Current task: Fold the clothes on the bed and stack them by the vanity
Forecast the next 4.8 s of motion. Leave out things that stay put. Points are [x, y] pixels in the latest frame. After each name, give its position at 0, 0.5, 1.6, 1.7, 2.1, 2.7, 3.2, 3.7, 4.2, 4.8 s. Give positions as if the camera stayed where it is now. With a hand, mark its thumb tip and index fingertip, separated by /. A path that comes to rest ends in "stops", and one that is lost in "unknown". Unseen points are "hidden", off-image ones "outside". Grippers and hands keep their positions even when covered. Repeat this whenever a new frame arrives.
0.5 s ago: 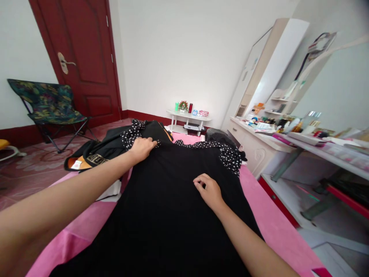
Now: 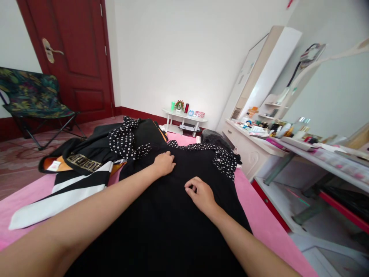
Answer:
black dress with polka-dot sleeves: [179, 200] [187, 188] [182, 190] [182, 191] [177, 205] stops
black, white and yellow striped sweater: [72, 192] [72, 192] [72, 192] [72, 192] [72, 192] [72, 192] [72, 192] [75, 175] [64, 180] [64, 180]
left hand: [174, 163]/[172, 159] [177, 165]/[175, 158] [177, 165]/[174, 158] [179, 167]/[174, 158] [176, 166]/[173, 158] [155, 200]/[160, 181] [71, 240]/[94, 218] [68, 185]/[85, 184] outside/[112, 258] [181, 181]/[184, 176]
right hand: [189, 189]/[186, 189] [202, 151]/[210, 150] [177, 149]/[177, 147] [178, 148]/[178, 146] [178, 161]/[179, 155] [195, 179]/[196, 170] stops

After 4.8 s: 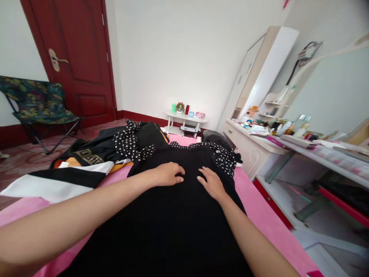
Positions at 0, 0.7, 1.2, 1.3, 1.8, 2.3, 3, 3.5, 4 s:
black dress with polka-dot sleeves: [182, 202] [188, 190] [184, 188] [182, 190] [182, 189] [181, 187] [179, 189] stops
left hand: [182, 179]/[185, 175] [186, 170]/[184, 161] [181, 161]/[180, 155] [179, 159]/[178, 155] [180, 162]/[180, 157] [182, 164]/[181, 158] [182, 166]/[182, 162] [182, 166]/[182, 162] [173, 159]/[172, 151]
right hand: [199, 177]/[199, 170] [214, 151]/[217, 141] [220, 155]/[220, 157] [216, 191]/[216, 194] [202, 155]/[199, 156] [204, 157]/[200, 152] [195, 149]/[197, 149] [195, 154]/[192, 148] [203, 157]/[202, 152]

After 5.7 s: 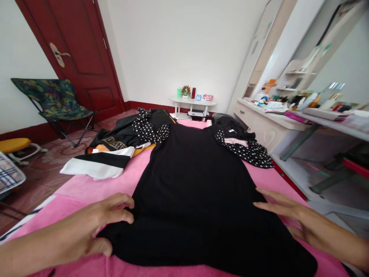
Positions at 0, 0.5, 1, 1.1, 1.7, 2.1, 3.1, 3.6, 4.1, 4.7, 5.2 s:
black dress with polka-dot sleeves: [193, 185] [192, 189] [194, 182] [194, 182] [194, 182] [194, 182] [186, 175] stops
right hand: [281, 222]/[261, 204] [320, 219]/[287, 209] [260, 201]/[244, 192] [216, 165]/[207, 154] [205, 146]/[208, 138] [201, 149]/[203, 143] [205, 149]/[207, 143] [208, 145]/[209, 142] [217, 144]/[222, 139] [214, 147]/[213, 142] [206, 138]/[208, 133]

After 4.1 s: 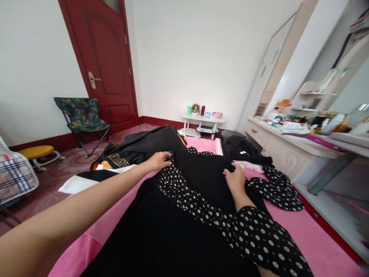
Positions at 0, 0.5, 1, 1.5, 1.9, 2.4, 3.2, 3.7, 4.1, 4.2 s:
black dress with polka-dot sleeves: [193, 204] [195, 204] [193, 202] [190, 210] [190, 209] [194, 214] [205, 199] [197, 187] [198, 189] [196, 186]
left hand: [171, 163]/[173, 156] [172, 165]/[181, 158] [177, 161]/[179, 155] [145, 205]/[151, 182] [123, 236]/[125, 224] [143, 230]/[139, 222] [192, 172]/[186, 162] [188, 170]/[184, 162] [184, 167]/[180, 158] [178, 165]/[178, 158]
right hand: [227, 168]/[232, 163] [223, 171]/[222, 165] [214, 160]/[216, 154] [227, 186]/[228, 177] [247, 177]/[241, 168] [211, 157]/[214, 157] [220, 162]/[218, 158] [183, 149]/[180, 145] [188, 147]/[190, 147] [188, 140]/[189, 141]

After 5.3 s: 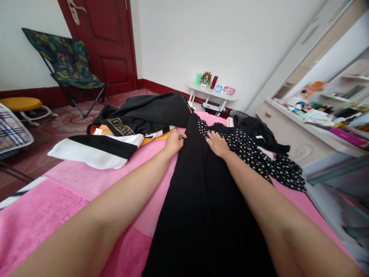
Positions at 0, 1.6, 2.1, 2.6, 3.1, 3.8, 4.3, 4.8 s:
black dress with polka-dot sleeves: [208, 185] [216, 193] [217, 192] [233, 231] [221, 199] [208, 179] [212, 182] [218, 181]
right hand: [208, 139]/[208, 133] [262, 182]/[259, 177] outside/[352, 152] [259, 240]/[221, 202] outside [223, 152]/[218, 148] [226, 152]/[223, 145] [225, 212]/[211, 198]

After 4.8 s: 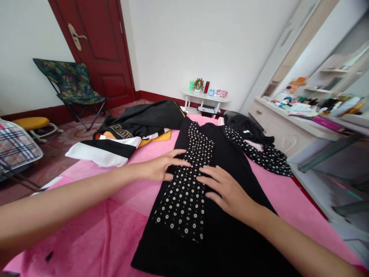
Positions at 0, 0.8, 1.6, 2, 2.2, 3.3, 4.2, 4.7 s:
black dress with polka-dot sleeves: [210, 173] [210, 173] [210, 173] [210, 173] [210, 173] [209, 164] [213, 175] [213, 178]
right hand: [210, 191]/[197, 180] [211, 176]/[201, 174] [193, 170]/[189, 156] [193, 171]/[189, 158] [194, 166]/[191, 162] [192, 124]/[188, 121] [269, 165]/[270, 159] [267, 87]/[263, 88]

